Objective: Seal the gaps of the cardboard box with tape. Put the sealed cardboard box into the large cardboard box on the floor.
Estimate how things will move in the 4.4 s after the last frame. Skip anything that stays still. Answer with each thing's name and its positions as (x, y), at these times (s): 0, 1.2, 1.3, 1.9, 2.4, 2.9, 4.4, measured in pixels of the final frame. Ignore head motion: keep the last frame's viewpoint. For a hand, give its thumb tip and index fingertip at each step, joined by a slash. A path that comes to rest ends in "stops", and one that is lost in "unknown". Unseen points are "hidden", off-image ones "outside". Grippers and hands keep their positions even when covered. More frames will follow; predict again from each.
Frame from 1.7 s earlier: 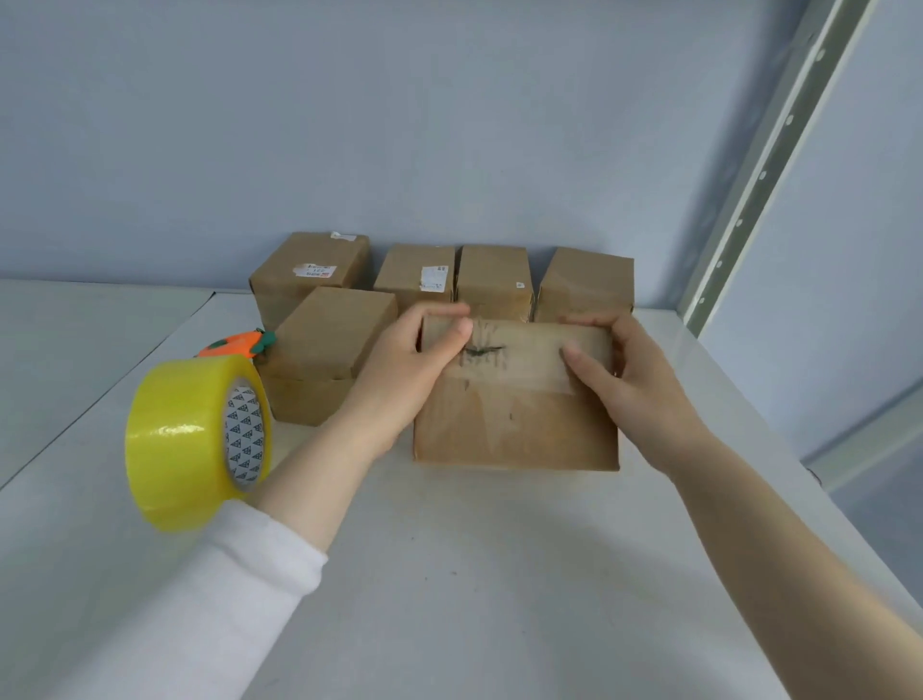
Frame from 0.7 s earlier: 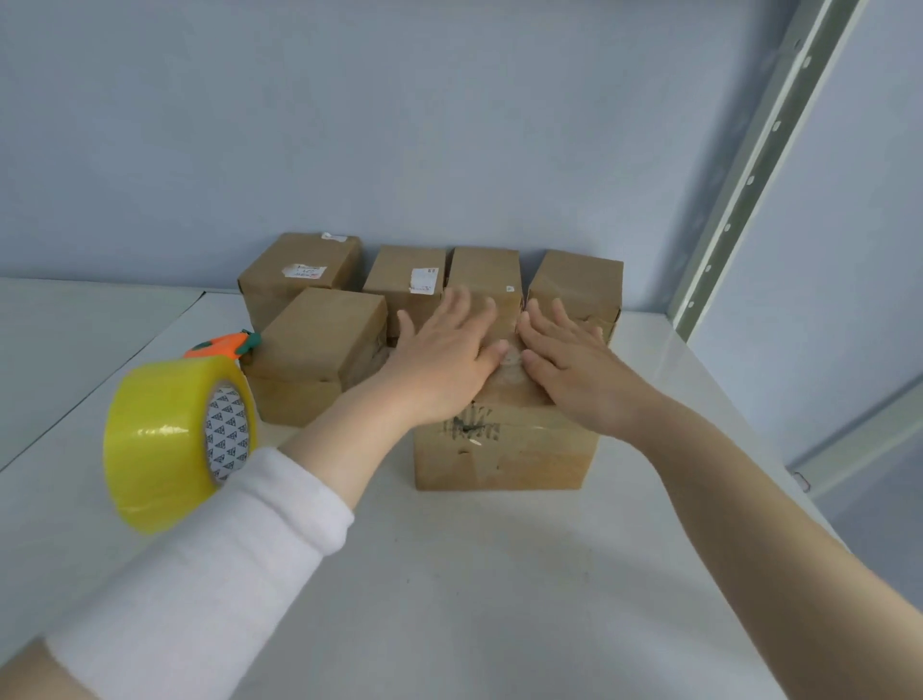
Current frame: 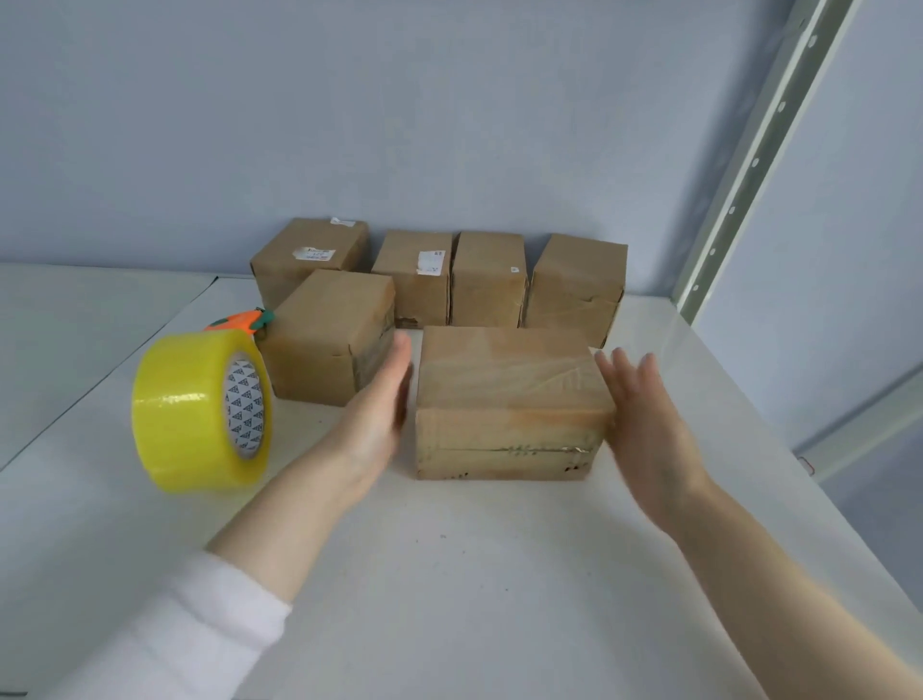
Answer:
taped cardboard box with black mark: (511, 401) (503, 397) (507, 395) (536, 416) outside outside hidden
left hand: (426, 339)/(434, 336) (505, 333)/(504, 289) (517, 344)/(509, 286) (464, 403)/(470, 363) outside/(618, 592) outside unknown
right hand: (606, 362)/(577, 348) (507, 346)/(509, 294) (503, 371)/(508, 292) (603, 423)/(606, 368) outside unknown

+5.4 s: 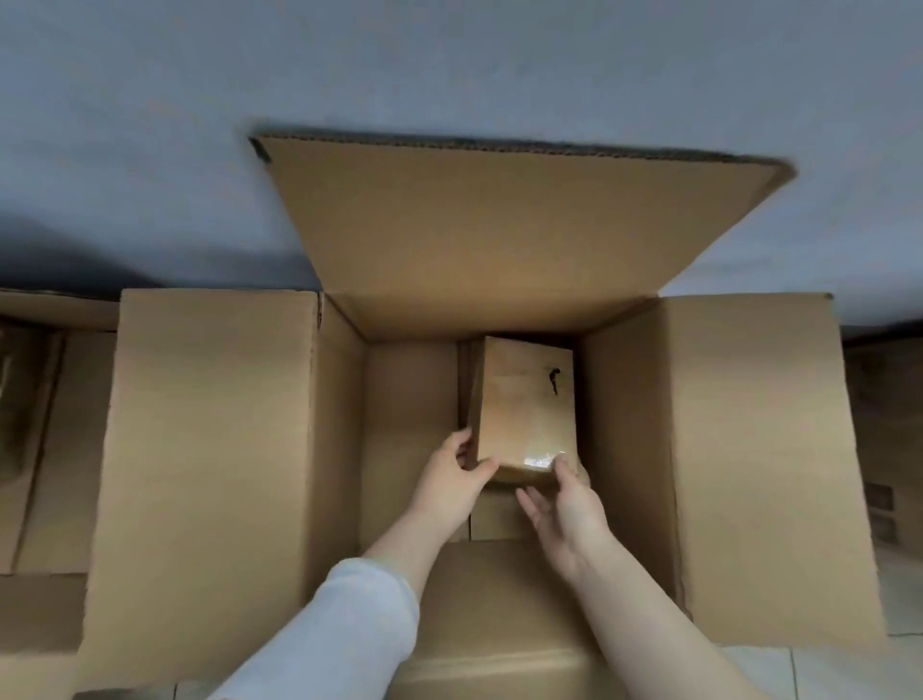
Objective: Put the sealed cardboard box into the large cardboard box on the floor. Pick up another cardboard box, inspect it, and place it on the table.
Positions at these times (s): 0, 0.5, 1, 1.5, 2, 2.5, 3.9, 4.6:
taped cardboard box with black mark: (524, 408) (540, 396) (540, 407) (540, 407) (540, 407) hidden hidden hidden
left hand: (498, 461)/(472, 429) (505, 430)/(483, 418) unknown
right hand: (555, 456)/(560, 452) (557, 437)/(554, 451) unknown

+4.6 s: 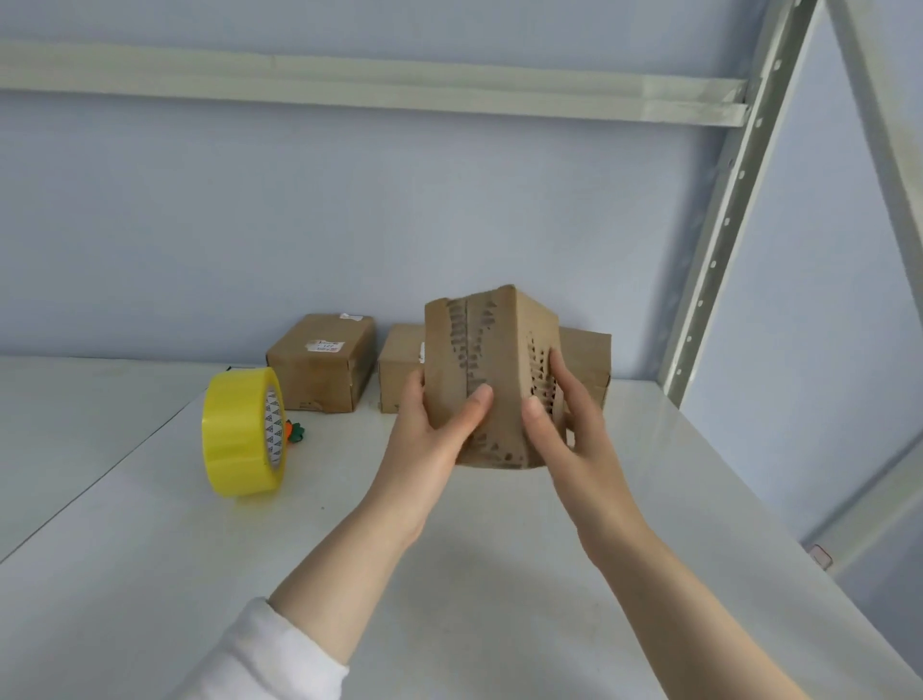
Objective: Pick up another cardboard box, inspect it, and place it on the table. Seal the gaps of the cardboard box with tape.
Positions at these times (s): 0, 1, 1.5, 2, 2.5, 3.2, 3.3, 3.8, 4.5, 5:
cardboard box with torn patch: (493, 375) (505, 469) (463, 466) (443, 498) (454, 512) stops
yellow tape roll: (244, 432) (244, 432) (244, 432) (244, 432) (244, 432) (252, 541) (260, 539) (267, 530) (237, 535) (374, 411)
orange carrot-shaped cutter: (293, 432) (293, 432) (293, 432) (293, 432) (259, 428) (208, 423) (217, 419) (265, 418) (554, 514) (550, 512)
left hand: (492, 393)/(474, 357) (435, 385)/(463, 390) (441, 401)/(470, 432) (387, 429)/(383, 413) (200, 373)/(174, 398) (224, 435)/(224, 452) (245, 432)/(219, 457) (253, 425)/(229, 452) (239, 433)/(219, 441) (362, 290)/(331, 262)
right hand: (518, 405)/(548, 346) (545, 434)/(517, 416) (521, 432)/(514, 391) (469, 444)/(479, 443) (298, 362)/(305, 357) (220, 397)/(212, 408) (225, 394)/(227, 398) (282, 376)/(283, 400) (558, 480)/(552, 495) (459, 402)/(424, 403)

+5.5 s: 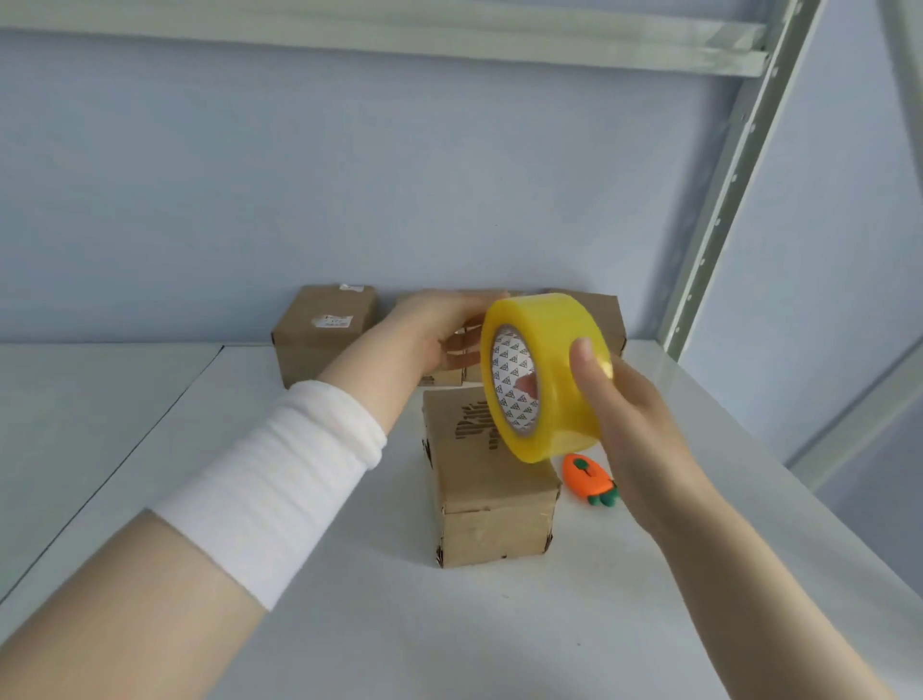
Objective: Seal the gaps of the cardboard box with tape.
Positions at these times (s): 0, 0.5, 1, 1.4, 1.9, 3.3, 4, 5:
cardboard box with torn patch: (487, 476) (487, 476) (503, 491) (504, 494) (498, 492) (478, 474) (471, 449) (474, 419)
yellow tape roll: (545, 377) (514, 363) (510, 362) (513, 364) (518, 367) (558, 528) (546, 520) (528, 506)
left hand: (517, 307)/(506, 303) (490, 353)/(484, 350) (495, 381)/(495, 379) (499, 381)/(493, 393) (494, 382)/(490, 402) (510, 382)/(492, 405) (529, 385)/(526, 356) (544, 361)/(545, 340)
right hand: (567, 348)/(538, 354) (502, 343)/(523, 326) (482, 310)/(503, 333) (485, 319)/(503, 341) (485, 321)/(515, 319) (560, 541)/(525, 543) (547, 520)/(530, 528) (503, 456)/(512, 497)

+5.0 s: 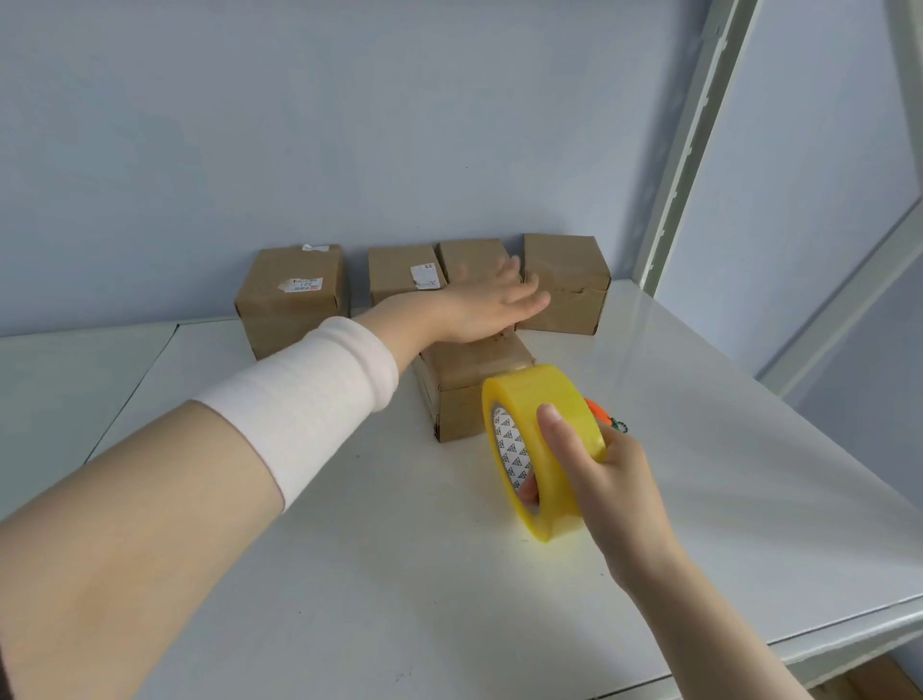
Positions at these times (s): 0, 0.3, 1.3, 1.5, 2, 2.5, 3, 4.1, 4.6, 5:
cardboard box with torn patch: (469, 372) (462, 384) (464, 368) (460, 370) (458, 345) (450, 343) (448, 341) (477, 362) (478, 376) (475, 358)
yellow tape roll: (542, 450) (543, 448) (559, 472) (585, 425) (529, 245) (519, 283) (532, 351) (486, 255) (498, 281) (539, 419)
left hand: (536, 305)/(532, 286) (544, 344)/(539, 312) (462, 398)/(459, 331) (458, 350)/(458, 311) (443, 268)/(443, 276) (432, 265)/(434, 276) (432, 265)/(438, 270) (429, 287)/(435, 302) stops
right hand: (520, 402)/(526, 443) (550, 405)/(528, 438) (565, 422)/(533, 442) (588, 433)/(544, 422) (544, 189)/(491, 235) (538, 277)/(497, 286) (567, 344)/(520, 385) (486, 242)/(475, 249) (483, 303)/(470, 302) (548, 410)/(529, 435)

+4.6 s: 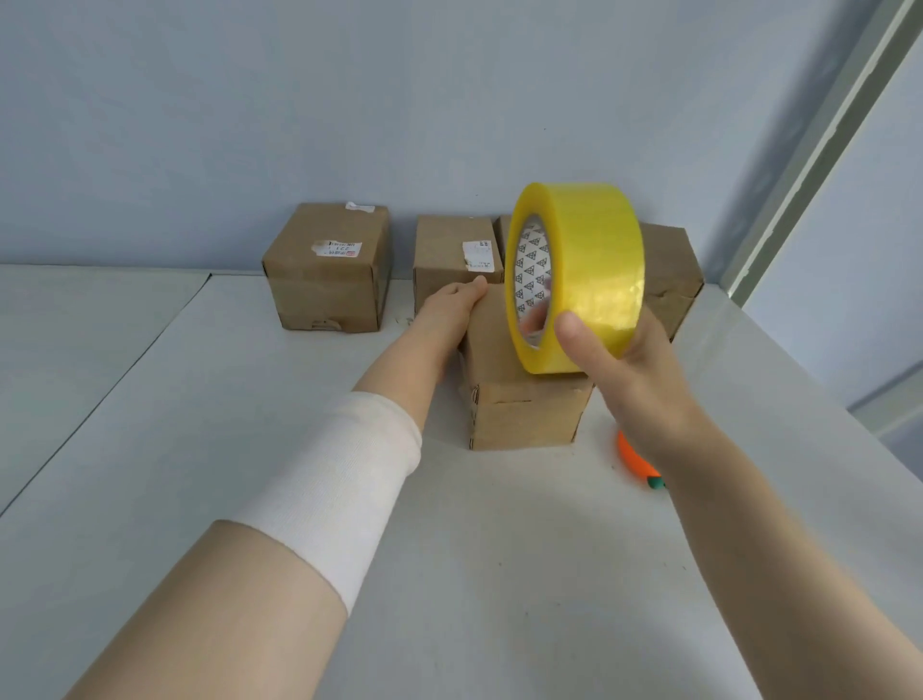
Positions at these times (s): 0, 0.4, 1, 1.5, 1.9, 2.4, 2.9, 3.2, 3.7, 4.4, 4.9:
cardboard box with torn patch: (522, 378) (523, 357) (513, 367) (526, 333) (522, 335) (508, 324) (514, 343) (544, 387) (541, 402) (533, 377) (531, 386)
yellow tape roll: (574, 277) (606, 476) (645, 442) (584, 176) (603, 202) (597, 393) (650, 303) (573, 260) (591, 298) (678, 535) (639, 527)
left hand: (483, 278)/(487, 289) (483, 273)/(487, 288) (521, 405)/(544, 324) (497, 251)/(505, 266) (491, 251)/(503, 269) (497, 251)/(504, 275) (525, 251)/(522, 237) (481, 283)/(489, 301) (478, 304)/(498, 306) (478, 298)/(501, 307) (543, 354)/(569, 326)
right hand: (550, 305)/(531, 300) (626, 477)/(585, 486) (653, 381)/(594, 420) (574, 150)/(552, 179) (628, 196)/(577, 215) (601, 454)/(565, 407) (668, 271)/(610, 320) (569, 141)/(556, 218) (612, 250)/(553, 293) (796, 570)/(631, 489) (663, 540)/(602, 525)

